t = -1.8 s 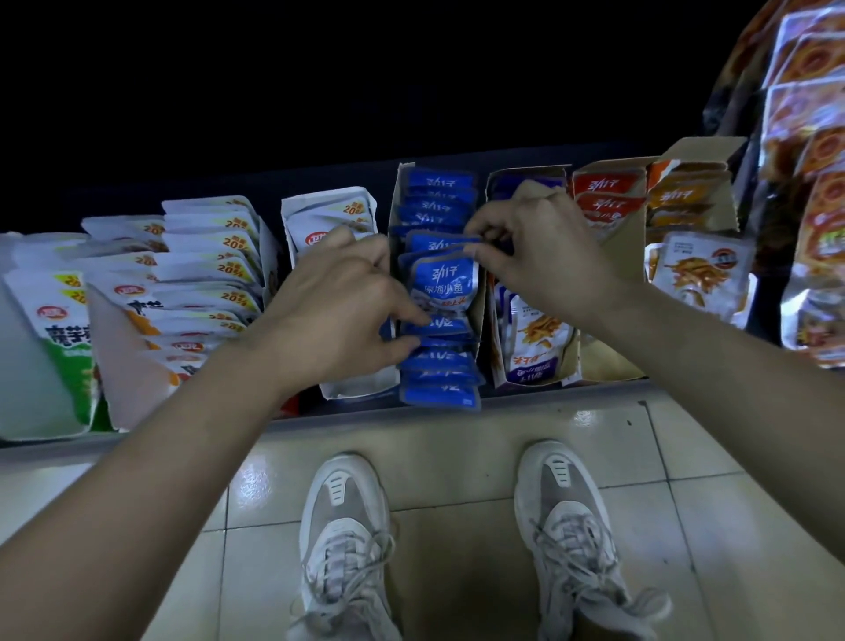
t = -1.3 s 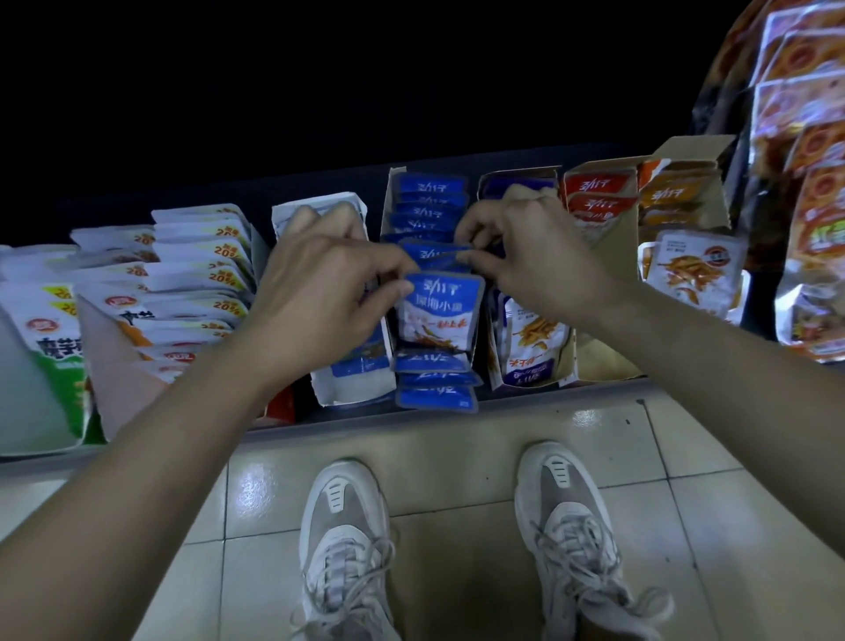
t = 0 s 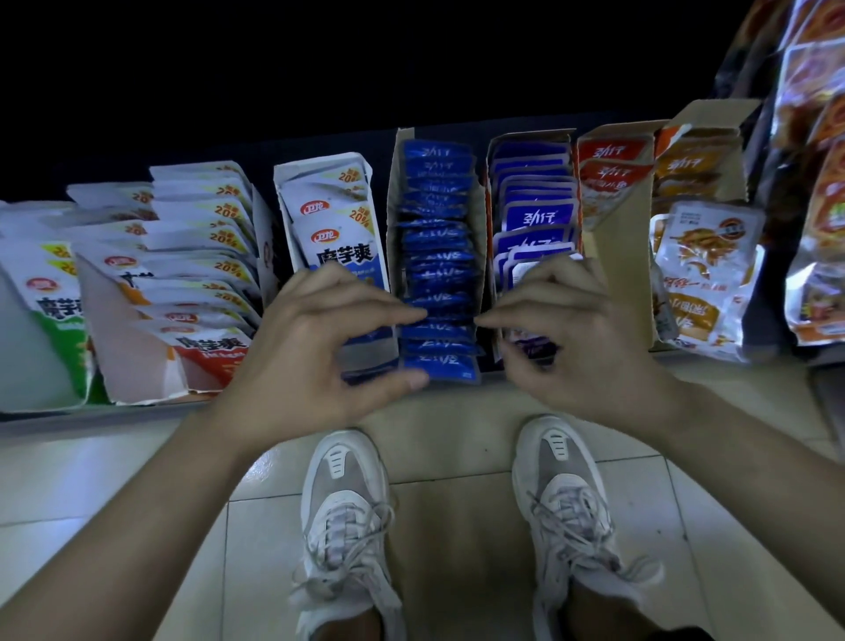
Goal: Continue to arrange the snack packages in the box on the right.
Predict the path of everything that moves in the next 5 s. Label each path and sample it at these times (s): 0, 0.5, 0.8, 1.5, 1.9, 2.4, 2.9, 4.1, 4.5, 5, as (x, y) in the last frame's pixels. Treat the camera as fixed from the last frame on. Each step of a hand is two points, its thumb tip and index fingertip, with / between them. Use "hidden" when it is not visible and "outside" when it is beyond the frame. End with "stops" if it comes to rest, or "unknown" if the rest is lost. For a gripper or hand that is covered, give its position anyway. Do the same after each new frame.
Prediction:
purple snack packet: (531, 344) (531, 344) (531, 344) (531, 344) (531, 344) (551, 313) (562, 312) (553, 327) (563, 334) (559, 331)
purple snack packet: hidden hidden hidden hidden hidden hidden hidden (547, 270) (549, 292) (549, 280)
left hand: (422, 363)/(417, 312) (414, 322)/(423, 328) (430, 344)/(431, 298) (443, 339)/(434, 289) (454, 341)/(444, 305) (524, 297)/(525, 262) (527, 308)/(528, 308) (516, 316)/(525, 308) (503, 272)/(519, 271) (516, 257)/(531, 243)
right hand: (498, 334)/(479, 310) (467, 332)/(460, 311) (469, 324)/(474, 245) (439, 242)/(440, 167) (549, 231)/(529, 196) (571, 318)/(576, 265) (574, 338)/(599, 280) (559, 325)/(568, 266) (578, 338)/(590, 277) (570, 335)/(573, 294)

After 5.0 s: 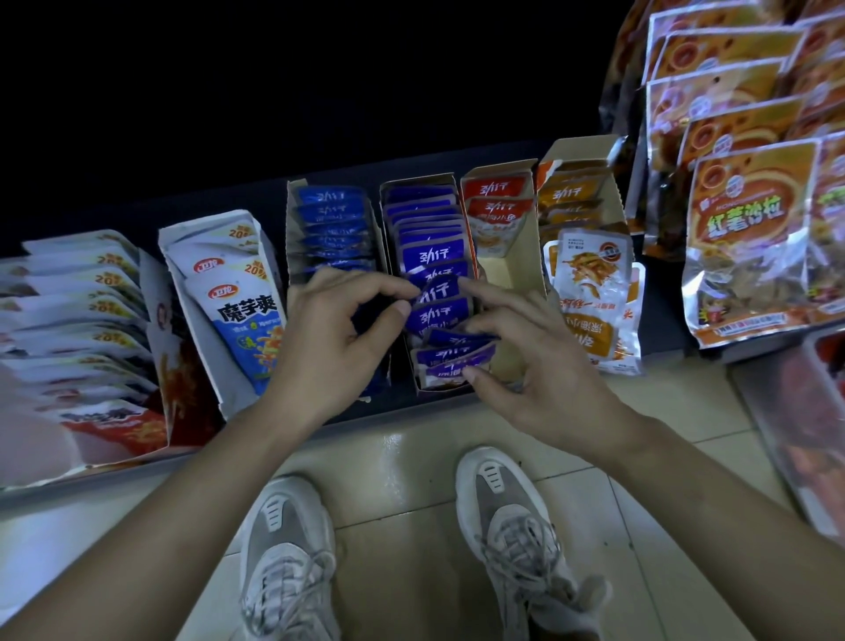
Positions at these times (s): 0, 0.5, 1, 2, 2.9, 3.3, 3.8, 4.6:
purple snack packet: (457, 365) (463, 396) (464, 396) (460, 384) (454, 355) (451, 340) (443, 328) (452, 335)
purple snack packet: (440, 317) (445, 324) (440, 297) (411, 300) (449, 300) (451, 287) (427, 293) (443, 272)
left hand: (403, 298)/(417, 284) (437, 300)/(440, 290) (432, 277)/(438, 262) (374, 276)/(374, 252) (432, 287)/(445, 266) (403, 262)/(411, 233) (391, 238)/(408, 228) (437, 296)/(417, 264)
right hand: (465, 368)/(466, 327) (477, 396)/(465, 353) (481, 392)/(469, 336) (475, 384)/(472, 342) (461, 359)/(484, 282) (450, 352)/(457, 269) (458, 333)/(455, 259) (457, 316)/(475, 260)

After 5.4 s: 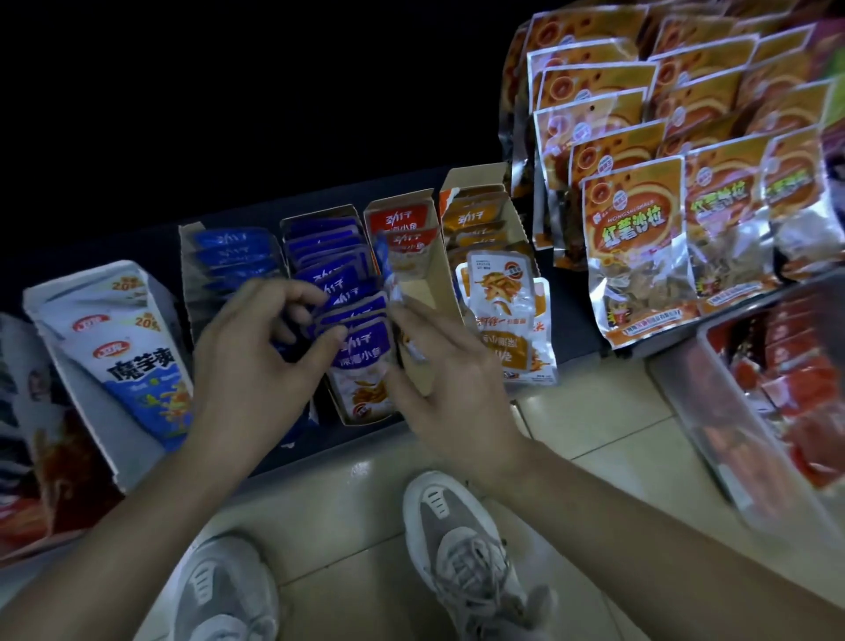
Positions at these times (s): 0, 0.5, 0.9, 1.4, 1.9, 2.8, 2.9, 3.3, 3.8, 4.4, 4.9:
blue snack packet: (392, 288) (313, 312) (206, 315) (205, 328) (218, 358) (255, 242) (258, 260) (259, 262) (237, 298) (246, 306) hidden
red snack packet: (411, 251) (411, 251) (411, 251) (411, 251) (411, 251) hidden hidden hidden hidden hidden (422, 280)
left hand: (338, 329)/(317, 297) (299, 283)/(293, 271) (169, 289)/(167, 271) (160, 310)/(149, 273) (160, 342)/(178, 334) (187, 304)/(197, 279) (196, 323)/(207, 291) (154, 324)/(168, 284) (206, 316)/(195, 273) (225, 314)/(223, 318) (331, 325)/(327, 281)
right hand: (383, 358)/(395, 302) (352, 397)/(347, 346) (296, 355)/(291, 286) (248, 309)/(247, 303) (254, 344)/(258, 342) (276, 218)/(272, 231) (299, 197)/(269, 234) (289, 246)/(277, 218) (285, 289)/(256, 269) (314, 319)/(314, 281) (426, 307)/(429, 290)

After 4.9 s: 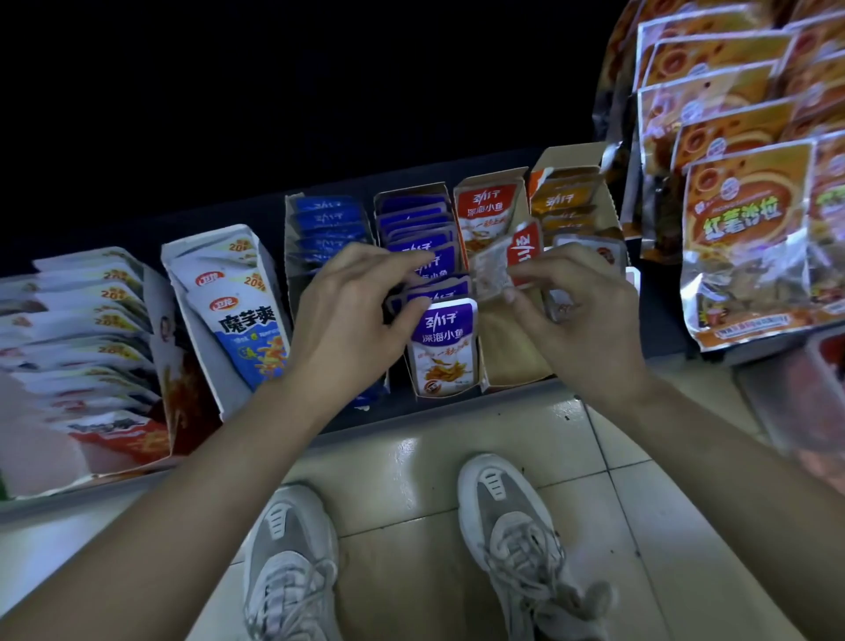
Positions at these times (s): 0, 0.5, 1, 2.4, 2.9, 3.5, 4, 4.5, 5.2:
red snack packet: (508, 260) (514, 235) (514, 235) (498, 229) stops
blue snack packet: hidden hidden hidden (545, 270) (509, 213) (337, 210) (321, 228) (324, 232) (327, 224)
orange and white snack packet: (590, 268) (590, 268) (590, 268) (624, 267) (614, 279) (599, 297) stops
left hand: (417, 297)/(417, 255) (435, 313)/(429, 264) (426, 334)/(419, 284) (480, 204)/(479, 192) (428, 214)/(415, 149) (349, 335)/(336, 312) (293, 237)/(284, 203) (307, 237)/(308, 227) (353, 279)/(338, 227)
right hand: (511, 287)/(516, 271) (469, 308)/(465, 239) (447, 325)/(446, 272) (569, 281)/(547, 277) (546, 210)/(556, 184) (376, 215)/(386, 211) (350, 239)/(345, 213) (356, 239)/(351, 214) (430, 288)/(446, 209)

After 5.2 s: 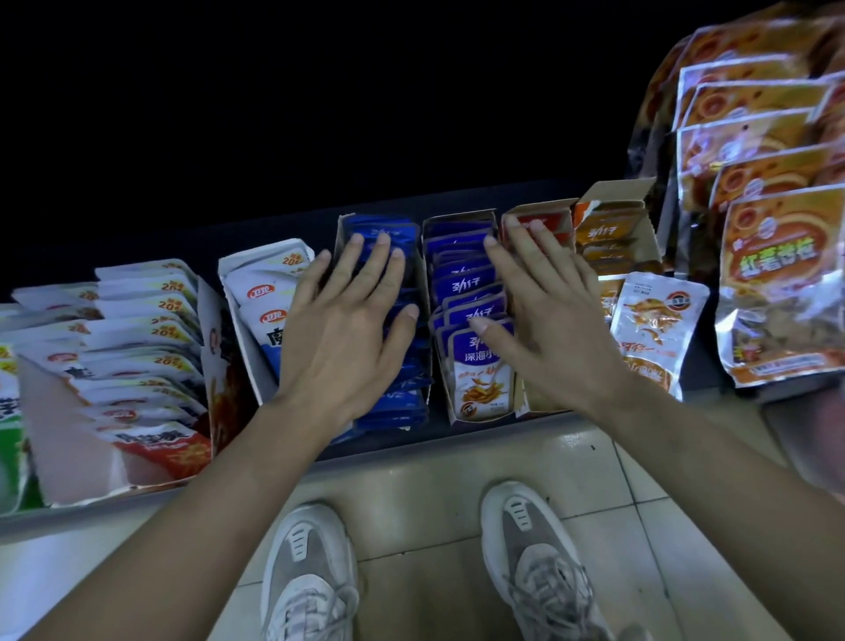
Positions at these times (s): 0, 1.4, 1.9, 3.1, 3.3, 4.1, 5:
orange and white snack packet: (655, 330) (655, 330) (655, 330) (655, 330) (655, 330) (655, 330) (680, 333)
left hand: (405, 300)/(389, 248) (453, 289)/(454, 273) (367, 273)/(370, 252) (373, 291)/(378, 286) (375, 287)/(379, 283) (415, 411)/(404, 349) (544, 289)/(537, 249)
right hand: (480, 312)/(497, 235) (522, 308)/(531, 278) (495, 298)/(498, 258) (484, 314)/(487, 279) (470, 328)/(472, 279) (477, 438)/(476, 364) (654, 317)/(672, 272)

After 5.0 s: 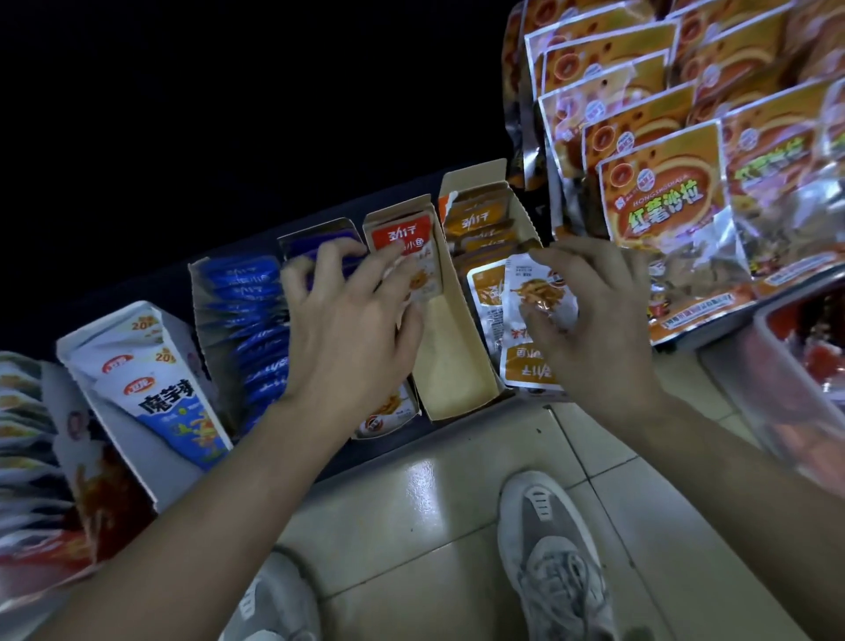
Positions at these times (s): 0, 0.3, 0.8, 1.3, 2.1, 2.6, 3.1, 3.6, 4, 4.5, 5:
orange and white snack packet: (540, 319) (538, 322) (597, 264) (596, 302) (512, 304) (520, 339) (524, 346) (546, 372) (552, 370) (557, 380) (559, 382)
orange and white snack packet: hidden hidden (545, 349) (522, 265) (532, 282) (532, 296) (514, 304) (518, 322) (520, 331) (523, 331) (520, 323)
left hand: (411, 297)/(400, 257) (512, 328)/(505, 273) (542, 331)/(526, 255) (513, 266)/(502, 254) (503, 300)/(493, 249) (526, 303)/(536, 282) (499, 337)/(494, 310) (492, 320)/(486, 285) (498, 305)/(509, 295) (516, 311)/(526, 274) (514, 311)/(523, 258)
right hand: (532, 301)/(537, 252) (561, 301)/(571, 243) (633, 277)/(644, 267) (626, 308)/(631, 293) (535, 312)/(560, 339) (540, 357)/(563, 315) (542, 330)/(535, 280) (561, 387)/(550, 372) (566, 375)/(558, 366) (567, 395)/(561, 382) (569, 397)/(564, 383)

